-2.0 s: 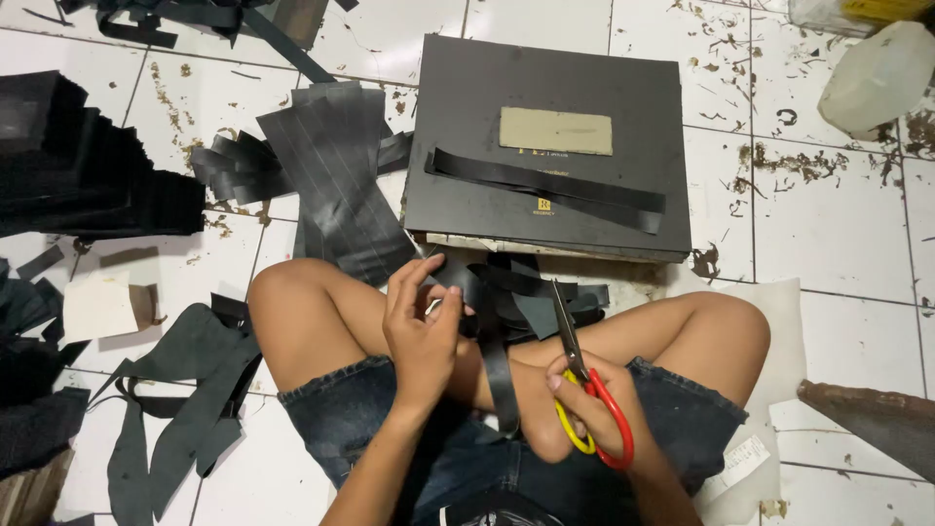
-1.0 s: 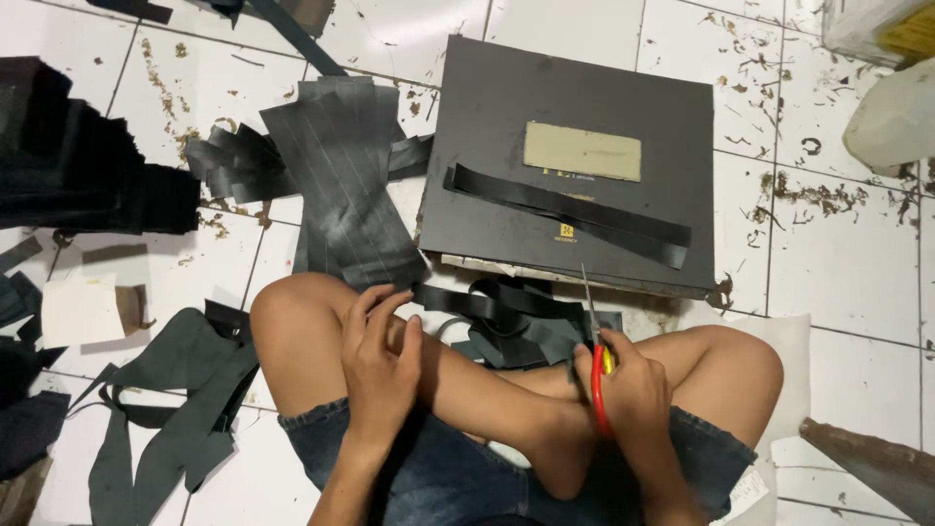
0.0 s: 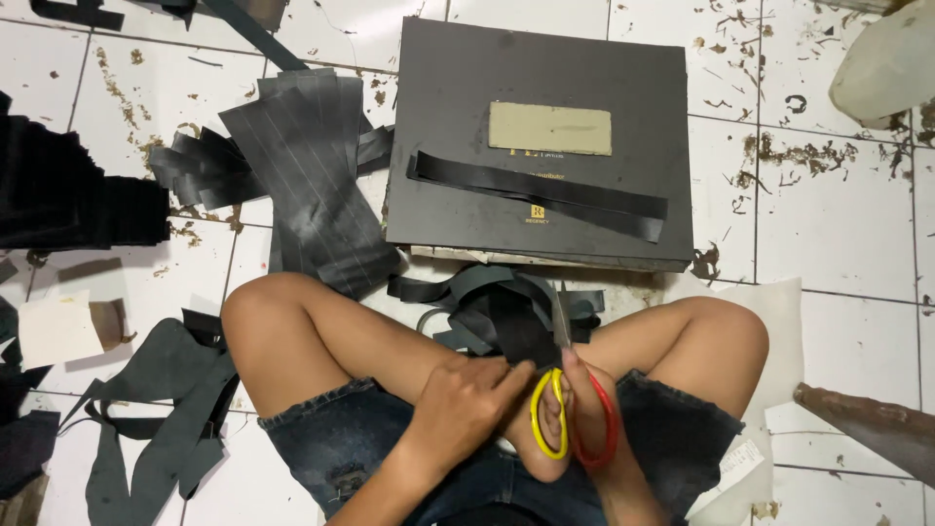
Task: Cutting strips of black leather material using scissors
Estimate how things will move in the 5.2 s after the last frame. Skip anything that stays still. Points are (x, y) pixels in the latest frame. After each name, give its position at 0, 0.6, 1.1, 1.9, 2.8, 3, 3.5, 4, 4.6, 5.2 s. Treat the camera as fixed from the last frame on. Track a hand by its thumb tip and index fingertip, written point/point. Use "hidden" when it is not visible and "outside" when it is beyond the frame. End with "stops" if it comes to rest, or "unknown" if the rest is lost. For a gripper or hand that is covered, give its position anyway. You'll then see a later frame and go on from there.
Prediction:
scissors with red and yellow handles: (567, 368) (576, 398) (569, 445) (542, 464) stops
double-width black leather strip: (520, 330) (518, 355) (508, 357) (510, 364) (508, 366) (508, 366) (507, 365) (521, 368) (513, 366) (522, 374)
left hand: (514, 385)/(524, 363) (496, 397)/(459, 338) (492, 398)/(495, 322) (502, 421)/(500, 338) (490, 409)/(498, 341) (492, 410)/(498, 339) (489, 410)/(494, 335) (504, 429)/(510, 348) (494, 425)/(489, 336) (499, 421)/(497, 350)
right hand: (572, 351)/(557, 404) (556, 404)/(543, 400) (549, 450)/(534, 428) (515, 462)/(515, 472) (517, 465)/(513, 474) (520, 460)/(515, 474) (521, 459)/(521, 476) (522, 461)/(514, 469) (528, 464)/(526, 488) (521, 465)/(513, 456)

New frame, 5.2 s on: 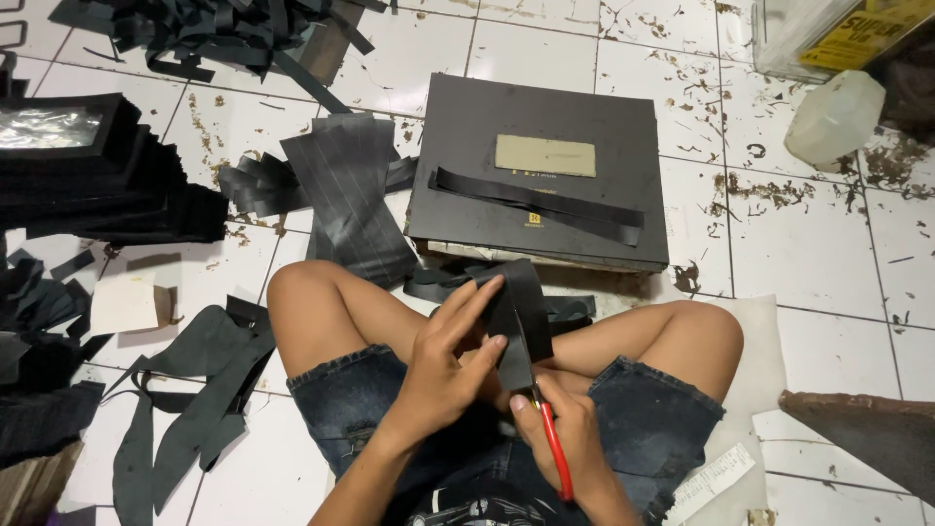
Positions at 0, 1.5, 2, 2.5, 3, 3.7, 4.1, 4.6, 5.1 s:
double-width black leather strip: (519, 313) (513, 307) (514, 308) (512, 311) (511, 312) (513, 319) (519, 324) (515, 327) (492, 289)
left hand: (498, 346)/(498, 282) (496, 321)/(500, 263) (496, 340)/(497, 280) (494, 341)/(494, 283) (493, 341)/(492, 283) (502, 356)/(500, 294) (510, 364)/(507, 301) (506, 364)/(502, 295) (478, 318)/(478, 254)
right hand: (518, 402)/(512, 399) (526, 420)/(507, 391) (516, 400)/(507, 391) (518, 410)/(511, 395) (520, 405)/(514, 404) (520, 406)/(513, 386) (527, 400)/(513, 384) (526, 403)/(516, 400) (521, 409)/(515, 392)

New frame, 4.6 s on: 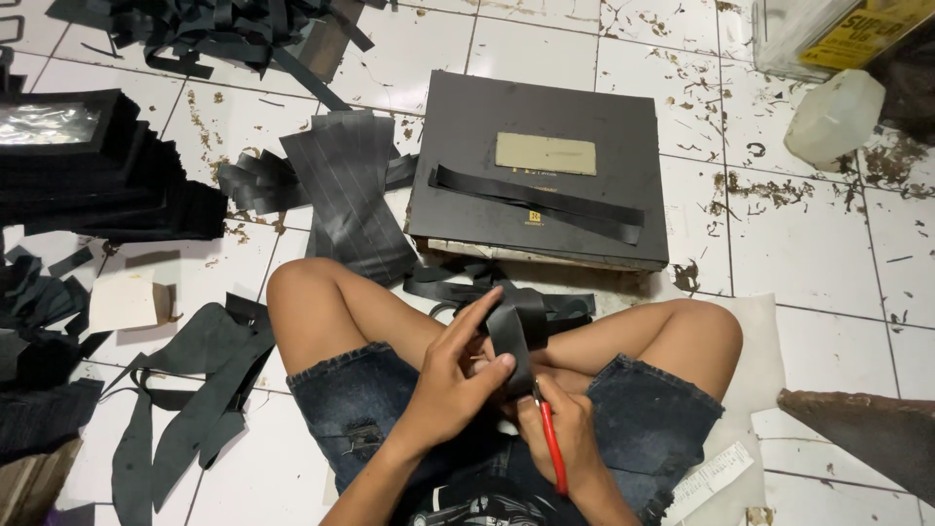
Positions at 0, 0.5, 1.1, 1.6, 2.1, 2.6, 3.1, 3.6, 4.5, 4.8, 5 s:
double-width black leather strip: (516, 326) (493, 288) (493, 292) (512, 310) (508, 307) (513, 316) (514, 319) (518, 322) (513, 312) stops
left hand: (507, 363)/(503, 294) (479, 317)/(479, 253) (485, 327)/(473, 259) (499, 342)/(490, 277) (495, 340)/(483, 272) (503, 355)/(495, 283) (508, 365)/(501, 294) (513, 367)/(502, 293) (493, 334)/(496, 276) stops
right hand: (527, 402)/(516, 399) (521, 408)/(515, 391) (496, 422)/(502, 396) (524, 401)/(521, 391) (519, 401)/(516, 386) (522, 399)/(518, 377) (516, 408)/(522, 391) (518, 411)/(518, 384) (527, 399)/(513, 385) stops

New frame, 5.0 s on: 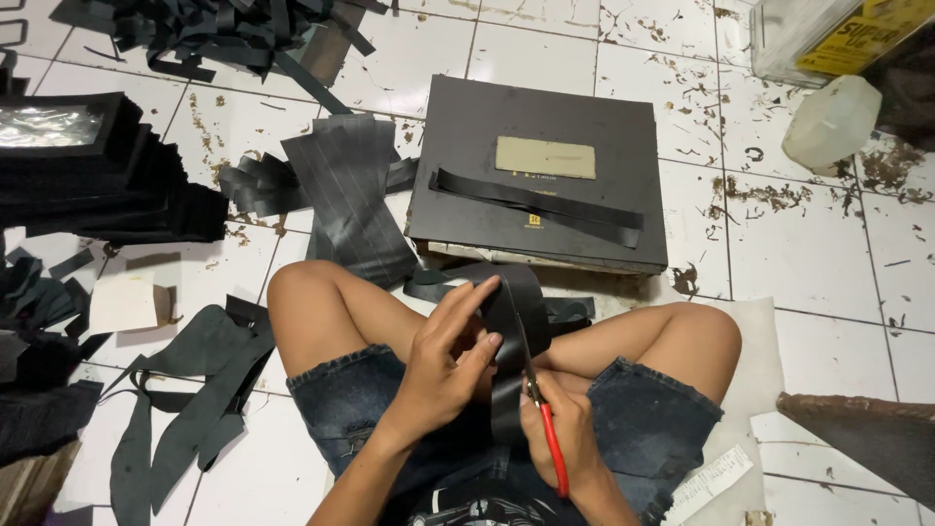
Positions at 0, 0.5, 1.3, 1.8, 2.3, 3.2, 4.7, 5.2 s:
left hand: (493, 341)/(497, 283) (497, 342)/(498, 281) (507, 364)/(510, 302) (506, 369)/(508, 297) (493, 345)/(489, 284) (493, 347)/(491, 283) (501, 352)/(501, 290) (504, 360)/(505, 300)
right hand: (525, 402)/(514, 388) (523, 396)/(518, 404) (528, 390)/(518, 399) (526, 391)/(514, 396) (519, 397)/(523, 416) (516, 395)/(512, 400) stops

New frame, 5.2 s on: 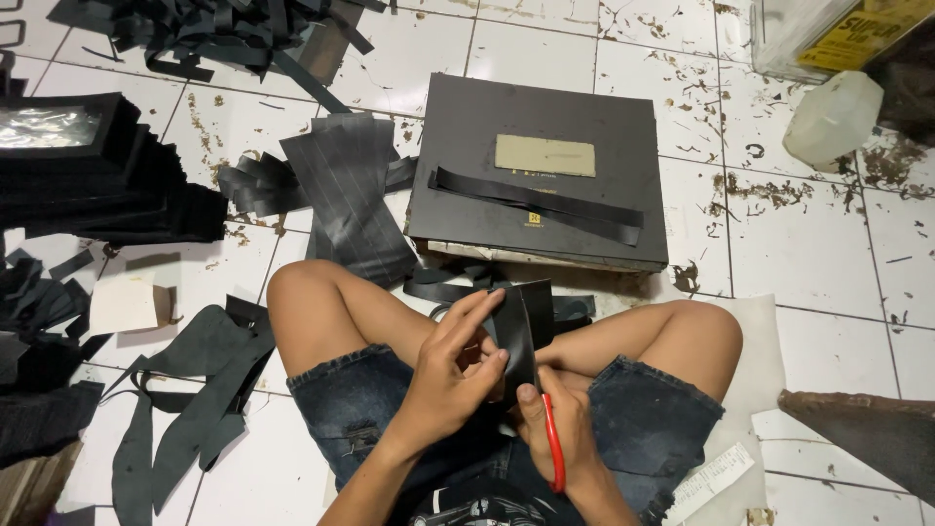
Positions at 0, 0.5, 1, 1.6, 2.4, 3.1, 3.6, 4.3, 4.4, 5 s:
scissors with red and yellow handles: (544, 392) (541, 390) (551, 387) (533, 399) (542, 327) (492, 331) (502, 310) (521, 312) (533, 309) (447, 260)
double-width black leather strip: (522, 329) (521, 328) (529, 338) (472, 324) (462, 278) (462, 278) hidden hidden hidden hidden
wide black leather sheet with marked lines: (346, 207) (346, 207) (346, 207) (346, 207) (346, 207) (362, 202) (359, 194) (434, 266) (431, 264) (410, 254)
left hand: (502, 357)/(503, 296) (501, 358)/(503, 295) (513, 373)/(520, 310) (453, 312)/(434, 253) (412, 299)/(413, 276) (410, 268)/(406, 258) (413, 252)/(404, 237) (455, 334)/(448, 320) (452, 333)/(453, 320) (425, 329)/(427, 311)
right hand: (525, 385)/(517, 396) (519, 387)/(518, 399) (532, 380)/(516, 380) (515, 421)/(515, 420) (527, 334)/(532, 318) (477, 345)/(478, 330) (500, 308)/(473, 309) (507, 314)/(498, 318) (515, 309)/(514, 308) (440, 270)/(442, 239)

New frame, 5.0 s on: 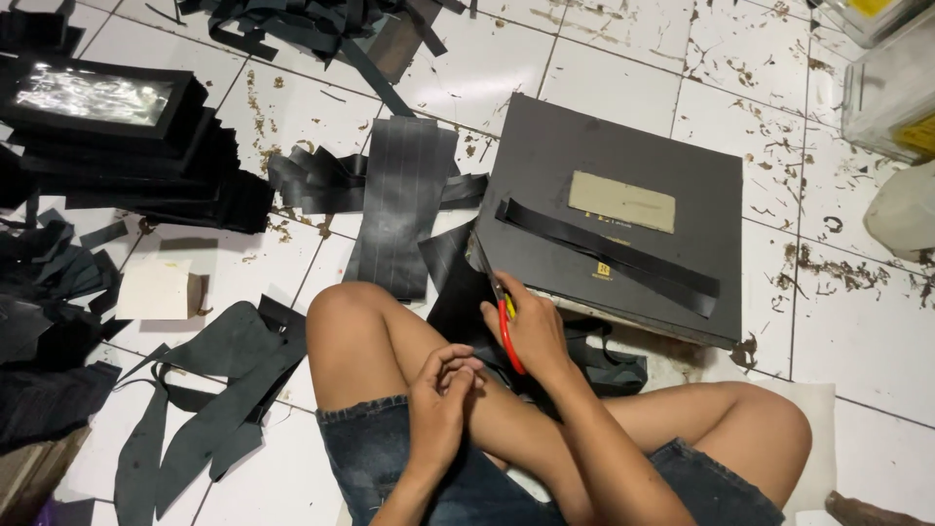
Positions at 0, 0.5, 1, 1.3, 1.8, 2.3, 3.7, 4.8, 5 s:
scissors with red and yellow handles: (500, 300) (539, 284) (642, 350) (639, 430) (642, 468) (592, 500) (587, 490) stops
wide black leather sheet with marked lines: (460, 285) (467, 283) (552, 356) (555, 384) (582, 386) (589, 385) (586, 384) (591, 397) (591, 399)
left hand: (467, 373)/(472, 352) (463, 365)/(441, 331) (518, 375)/(521, 373) (531, 392)/(496, 341) (551, 424)/(562, 349) (557, 434)/(568, 347) (555, 435)/(565, 349) (560, 450)/(570, 364) (564, 452)/(565, 355)
right hand: (491, 309)/(497, 274) (520, 293)/(520, 295) (621, 353)/(605, 332) (610, 429)/(619, 458) (616, 467)/(602, 447) (567, 498)/(564, 496) (574, 485)/(564, 513) (575, 480)/(568, 504) (573, 480)/(565, 497)

